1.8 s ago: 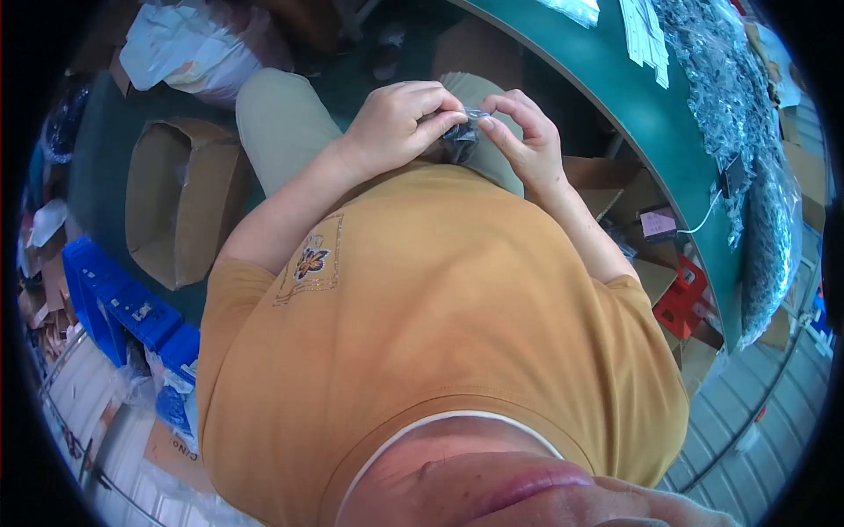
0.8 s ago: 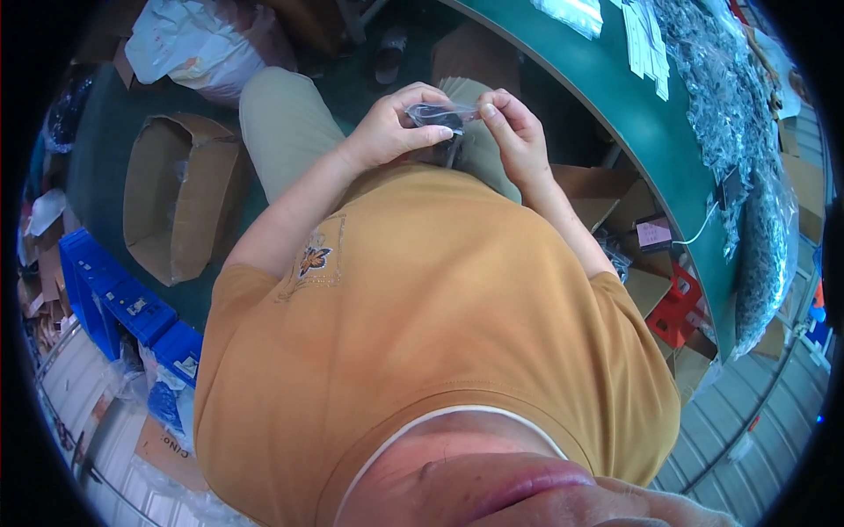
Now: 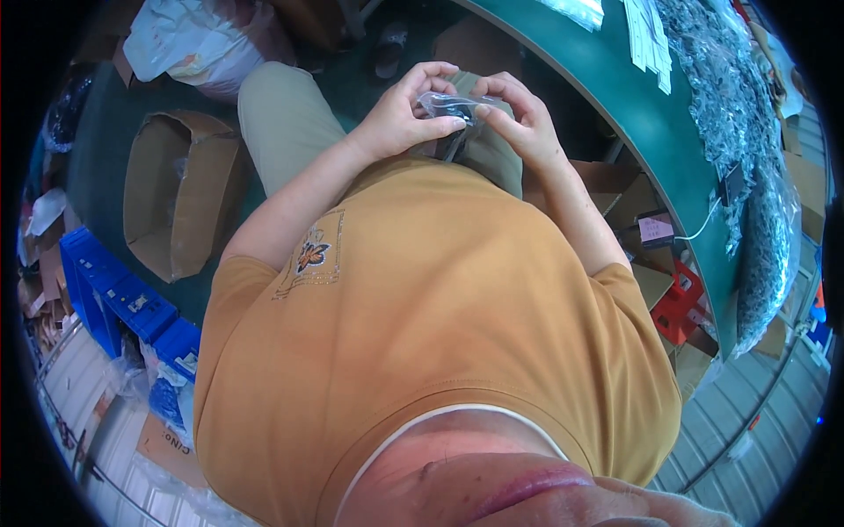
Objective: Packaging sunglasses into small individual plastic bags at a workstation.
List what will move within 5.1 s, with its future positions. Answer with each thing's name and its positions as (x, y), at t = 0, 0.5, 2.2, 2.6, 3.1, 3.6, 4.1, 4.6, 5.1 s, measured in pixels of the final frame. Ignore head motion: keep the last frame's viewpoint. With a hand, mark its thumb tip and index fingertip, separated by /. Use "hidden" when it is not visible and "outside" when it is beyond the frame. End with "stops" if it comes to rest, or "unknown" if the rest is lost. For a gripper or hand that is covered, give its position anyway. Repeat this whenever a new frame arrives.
dark goggles in a clear bag: (452, 120) (450, 117) (450, 115) (444, 114) (444, 113) (449, 110) (462, 98) (471, 108) (494, 107)
left hand: (456, 127)/(453, 74) (461, 127)/(457, 73) (471, 123)/(464, 99) (470, 123)/(462, 100) (473, 127)/(464, 89) (473, 121)/(457, 78) (473, 98)/(473, 77) (467, 103)/(461, 91) (387, 81)/(376, 68)
right hand: (481, 110)/(481, 102) (473, 109)/(473, 104) (469, 102)/(467, 92) (461, 106)/(461, 97) (455, 103)/(451, 96) (463, 93)/(461, 85) (485, 86)/(485, 80) (488, 100)/(486, 92) (518, 90)/(517, 83)

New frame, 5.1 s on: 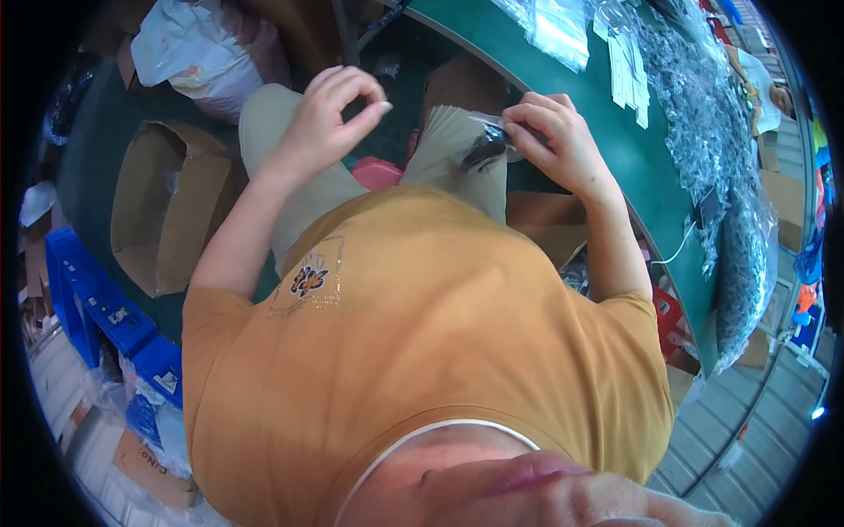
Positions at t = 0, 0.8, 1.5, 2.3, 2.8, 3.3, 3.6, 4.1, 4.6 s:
dark goggles in a clear bag: (485, 145) (459, 181) (662, 323) hidden hidden hidden hidden hidden hidden
black goggles with mirrored gold lenses: hidden hidden hidden hidden hidden hidden outside (423, 65) (423, 68)
left hand: (388, 116)/(379, 103) (452, 180)/(444, 170) (455, 15)/(440, 6) (313, 135)/(307, 137) (274, 131)/(274, 136) (283, 14)/(284, 5) outside (413, 37)/(427, 84) (425, 53)/(454, 63)
right hand: (508, 130)/(507, 123) (486, 188)/(502, 189) (676, 352)/(670, 369) unknown

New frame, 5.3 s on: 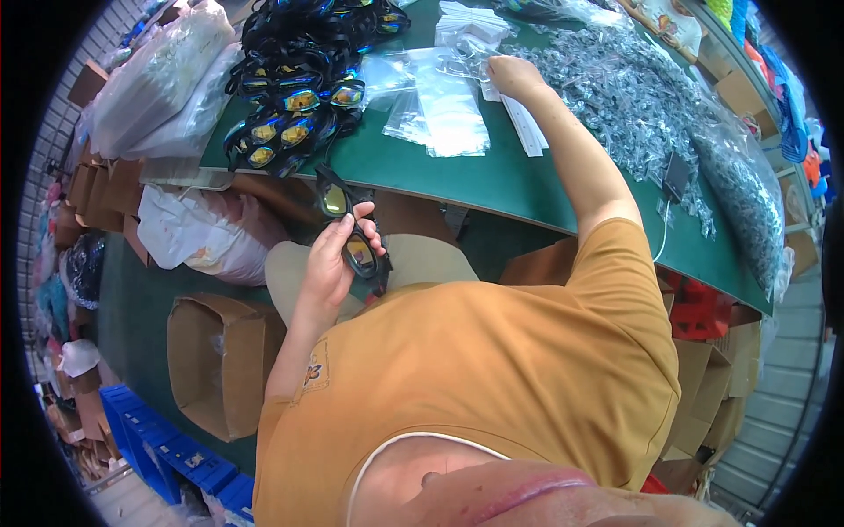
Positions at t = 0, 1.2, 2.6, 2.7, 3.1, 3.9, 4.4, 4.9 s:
black goggles with mirrored gold lenses: (350, 227) (342, 232) (362, 246) (367, 248) (352, 246) (375, 247) (375, 258) (375, 250)
small clear accessory packet: hidden hidden hidden hidden (358, 279) (386, 274) (383, 279) (382, 280)
left hand: (347, 215)/(372, 207) (350, 232)/(362, 210) (358, 256)/(357, 250) (366, 256)/(365, 259) (357, 244)/(365, 231) (378, 250)/(387, 240) (380, 261)/(382, 253) (378, 261)/(380, 255)
right hand: (489, 70)/(496, 73) (377, 209)/(374, 197) (484, 191)/(474, 172) (551, 108)/(546, 95) (576, 64)/(577, 60) (391, 259)/(399, 254) (516, 129)/(518, 123) (493, 72)/(498, 63)

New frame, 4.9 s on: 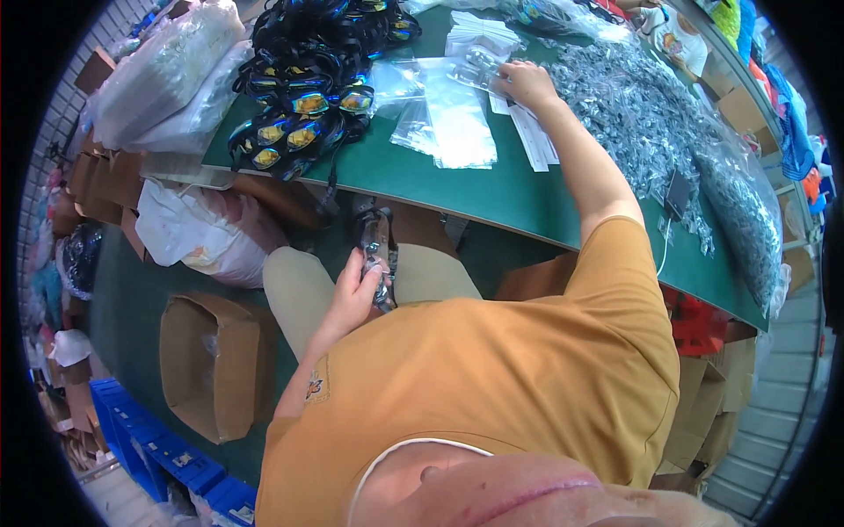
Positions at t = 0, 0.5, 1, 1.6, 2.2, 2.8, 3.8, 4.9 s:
black goggles with mirrored gold lenses: (377, 258) (373, 251) (369, 254) (369, 255) (376, 252) (366, 250) (356, 240) (360, 286)
white paper label strip: hidden hidden hidden (543, 108) (528, 107) (361, 239) (353, 236) (344, 300)
clear molded plastic insert: (480, 69) (490, 72) (497, 74) stops
left hand: (380, 269)/(381, 263) (376, 257)/(383, 243) (373, 262)/(383, 236) (374, 262)/(383, 239) (380, 257)/(388, 245) (363, 245)/(378, 235) (370, 262)/(366, 239) (350, 266)/(385, 268)
right hand: (502, 83)/(507, 75) (507, 91)/(509, 85) (604, 146)/(607, 146) (555, 121)/(559, 123) (524, 141)/(538, 143) (380, 287)/(381, 277) (347, 175)/(349, 159) (393, 252)/(367, 248)

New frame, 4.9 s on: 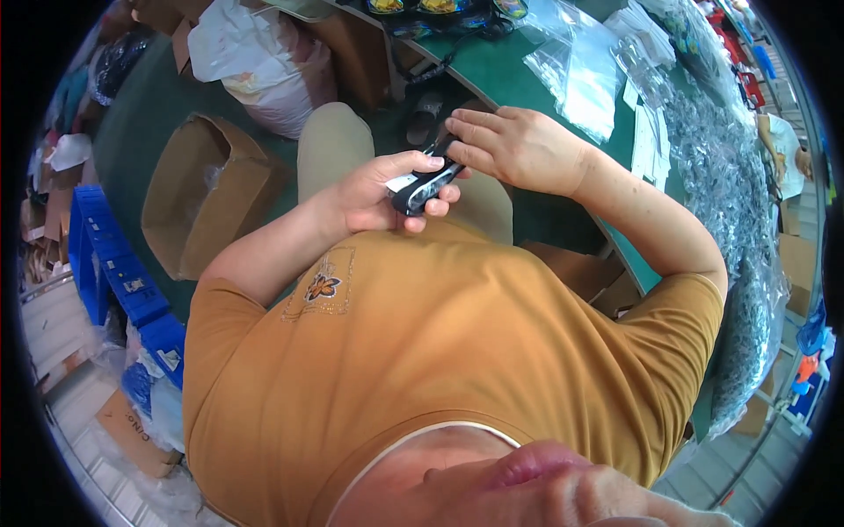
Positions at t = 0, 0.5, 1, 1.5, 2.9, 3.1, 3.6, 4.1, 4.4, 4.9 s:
black goggles with mirrored gold lenses: (429, 178) (426, 197) (665, 188) (646, 200) (455, 196) (425, 166) (451, 130) (465, 160) (480, 163) (468, 203)
small clear plastic bag: hidden hidden hidden (556, 13) (391, 179) (384, 126) (415, 139) (432, 157) (445, 161) (476, 177)
left hand: (433, 151)/(464, 174) (440, 175)/(459, 207) (509, 85)/(519, 78) (548, 29)/(554, 28) (378, 150)/(380, 150) (375, 125)/(379, 125) (403, 157)/(404, 149) (415, 155)/(413, 152) (425, 156)/(430, 152) (459, 168)/(459, 164)
right hand: (480, 162)/(459, 144) (453, 196)/(442, 174) (641, 170)/(647, 172) (623, 190)/(628, 191) (444, 227)/(448, 197) (405, 203)/(412, 178) (420, 156)/(427, 142) (441, 178)/(446, 148) (457, 182)/(466, 167) (473, 225)/(486, 202)

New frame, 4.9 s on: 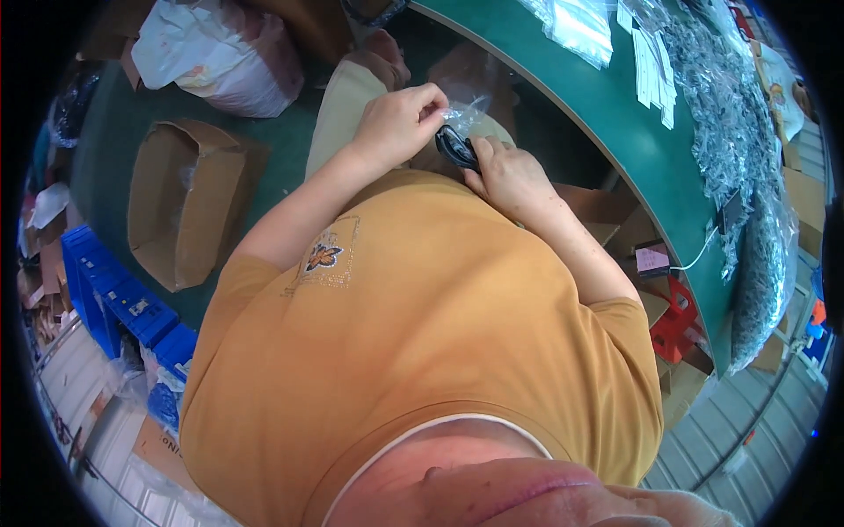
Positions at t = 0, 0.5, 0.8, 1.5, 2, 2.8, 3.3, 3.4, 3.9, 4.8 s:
black goggles with mirrored gold lenses: (458, 149) (458, 144) (468, 144) (440, 137) (428, 128) (428, 106) (433, 110) (433, 110) (429, 114) (436, 107)
small clear plastic bag: (463, 119) (444, 89) (441, 83) (429, 97) (417, 109) (417, 80) (422, 88) (422, 88) (413, 93) (429, 101)
left hand: (442, 112)/(441, 107) (443, 120)/(441, 115) (448, 132)/(446, 128) (444, 132)/(445, 129) (422, 105)/(438, 113) (418, 120)/(413, 111) (417, 119)/(416, 116) (417, 118)/(415, 116) (428, 126)/(428, 118) (438, 135)/(437, 121)
right hand: (467, 173)/(478, 145) (450, 136)/(449, 143) (464, 133)/(447, 147) (435, 155)/(427, 144) (448, 160)/(440, 143) (437, 149)/(445, 119) (455, 147)/(448, 100) (454, 145)/(444, 106) (451, 134)/(448, 120) (448, 110)/(452, 112)

